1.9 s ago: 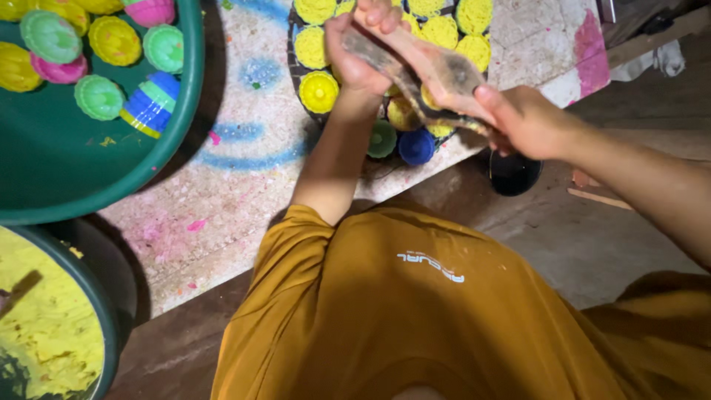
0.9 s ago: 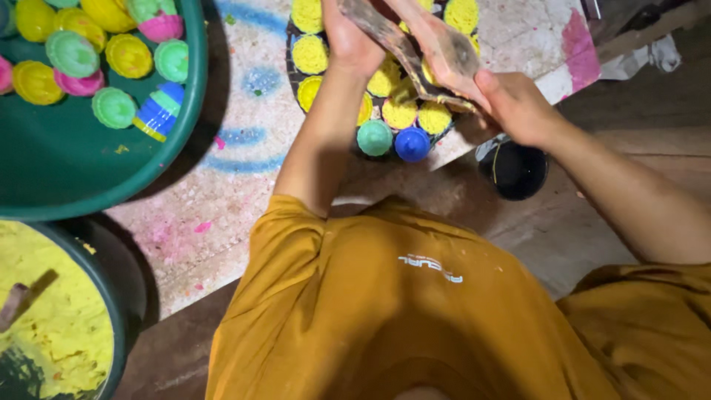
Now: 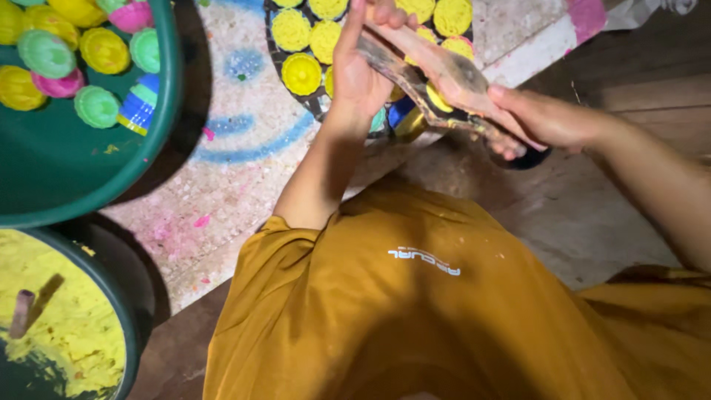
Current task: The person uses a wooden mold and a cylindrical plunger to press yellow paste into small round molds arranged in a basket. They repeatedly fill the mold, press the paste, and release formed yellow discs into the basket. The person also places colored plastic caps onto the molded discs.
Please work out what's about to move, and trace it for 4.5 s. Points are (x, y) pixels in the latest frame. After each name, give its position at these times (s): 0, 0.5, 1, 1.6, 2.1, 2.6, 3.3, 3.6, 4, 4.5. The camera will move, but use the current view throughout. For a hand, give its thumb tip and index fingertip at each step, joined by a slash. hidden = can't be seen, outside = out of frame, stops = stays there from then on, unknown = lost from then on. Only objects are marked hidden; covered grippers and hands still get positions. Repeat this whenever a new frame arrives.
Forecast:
wooden lever press with brass cylinder and plunger: (447, 84) (427, 81) (425, 77) (455, 52) (526, 72) (545, 72) (524, 60) (524, 57) (375, 178) outside
left hand: (350, 3)/(379, 7) (328, 18)/(346, 38) (323, 24)/(344, 42) (385, 94)/(387, 67) (379, 131)/(395, 111) (373, 130)/(387, 104) (372, 128)/(384, 104) (368, 125)/(381, 97) (379, 179)/(381, 161) outside/(247, 365)
right hand: (490, 86)/(489, 133) (471, 82)/(484, 110) (465, 80)/(482, 108) (500, 70)/(494, 100) (558, 114)/(511, 133) (572, 111)/(520, 122) (548, 107)/(497, 117) (547, 105)/(498, 116) (432, 188)/(435, 160) (289, 366)/(285, 305)

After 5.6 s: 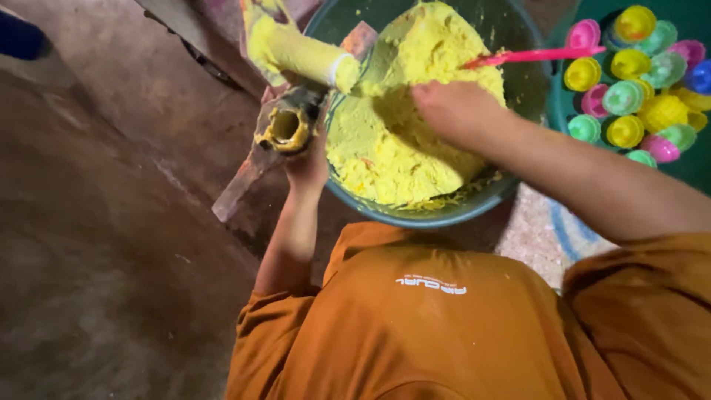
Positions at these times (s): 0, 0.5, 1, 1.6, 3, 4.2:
wooden lever press with brass cylinder and plunger: (287, 109) (288, 106) (316, 98) (392, 134) (407, 142) (409, 139)
wooden spatula: hidden (400, 129) (489, 117) (539, 175) (537, 161) (543, 163)
left hand: (319, 135)/(314, 121) (324, 124)/(317, 113) (333, 101)/(313, 72) (404, 144)/(409, 108) (431, 164)/(439, 125) (435, 150)/(448, 102)
right hand: (433, 107)/(428, 97) (414, 148)/(405, 134) (542, 148)/(514, 131) (531, 201)/(505, 178) (520, 192)/(519, 171) (501, 181)/(495, 150)

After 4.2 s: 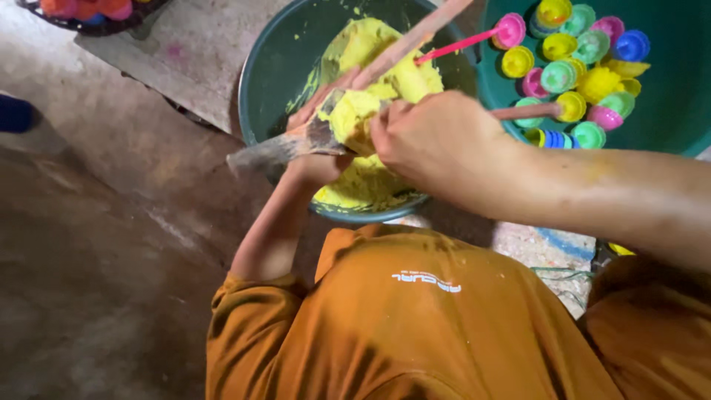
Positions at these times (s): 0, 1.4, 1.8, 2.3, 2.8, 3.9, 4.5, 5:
wooden lever press with brass cylinder and plunger: (333, 120) (277, 64) (339, 121) (651, 281) outside outside outside outside
wooden spatula: (455, 118) (400, 115) (409, 144) stops
left hand: (362, 126)/(358, 78) (297, 72)/(264, 38) (374, 153)/(374, 137) (606, 291)/(608, 263) outside outside outside unknown
right hand: (412, 140)/(402, 112) (407, 138)/(395, 125) (454, 125)/(461, 55) outside outside outside outside outside

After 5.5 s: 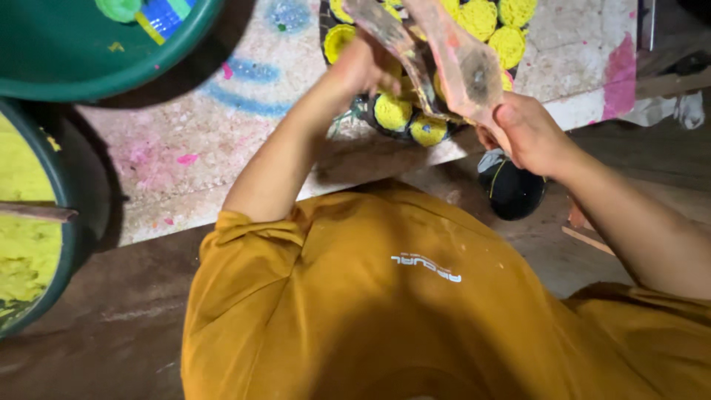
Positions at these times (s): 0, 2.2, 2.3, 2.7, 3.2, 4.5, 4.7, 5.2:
wooden lever press with brass cylinder and plunger: (453, 73) (479, 74) (483, 77) (527, 72) (556, 97) (422, 38) (421, 39) (413, 38)
right hand: (503, 109)/(477, 126) (525, 92)/(522, 134) (531, 97)/(521, 135) (565, 109)/(533, 129) (583, 150)/(528, 131) (468, 44)/(466, 82) (465, 45)/(467, 78) (457, 44)/(461, 72)

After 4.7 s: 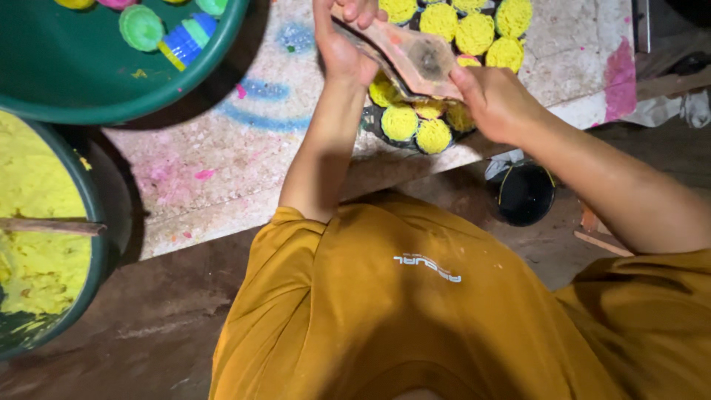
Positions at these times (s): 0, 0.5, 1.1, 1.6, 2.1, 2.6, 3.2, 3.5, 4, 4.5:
wooden lever press with brass cylinder and plunger: (413, 62) (406, 61) (414, 33) outside (246, 363) outside outside outside outside outside
wooden spatula: (39, 224) (39, 224) (39, 224) (39, 224) (39, 224) (39, 224) outside outside outside outside
left hand: outside/(340, 13) outside/(331, 13) (324, 22)/(348, 35) (343, 116)/(339, 60) (258, 364)/(276, 338) outside outside outside outside outside
right hand: (455, 69)/(460, 97) (448, 67)/(454, 91) (462, 48)/(461, 76) (469, 64)/(461, 60) (264, 330)/(248, 282) outside outside outside outside outside

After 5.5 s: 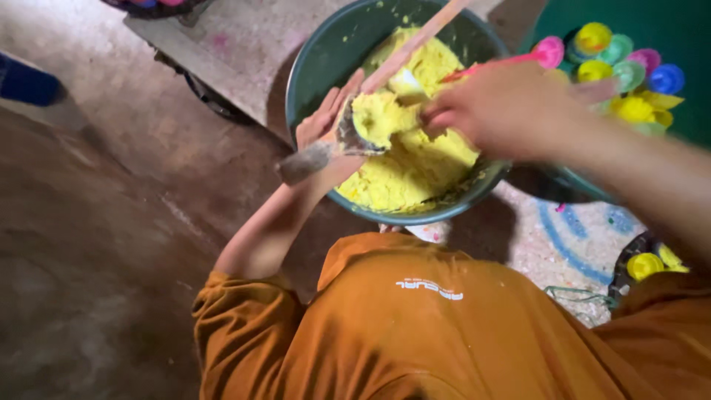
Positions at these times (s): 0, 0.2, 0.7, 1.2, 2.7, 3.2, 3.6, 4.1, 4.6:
wooden lever press with brass cylinder and plunger: (358, 116) (368, 145) (375, 137) (360, 130) (324, 111) (306, 87) (328, 81) (329, 58) (344, 84)
wooden spatula: (494, 104) (480, 153) (481, 152) (468, 155) (521, 116) (522, 129) (413, 161) (411, 155) (463, 115)
left hand: (377, 136)/(358, 80) (389, 151)/(396, 111) (392, 143)/(395, 85) (380, 135)/(382, 85) (345, 99)/(334, 57) (330, 92)/(296, 40) (334, 76)/(286, 37) (358, 84)/(324, 32) (374, 133)/(376, 110)
right hand: (439, 137)/(438, 124) (454, 173)/(439, 150) (458, 162)/(453, 147) (438, 159)/(432, 143) (520, 137)/(518, 129) (503, 151)/(489, 118) (432, 179)/(424, 155) (429, 161)/(423, 153) (474, 128)/(479, 92)

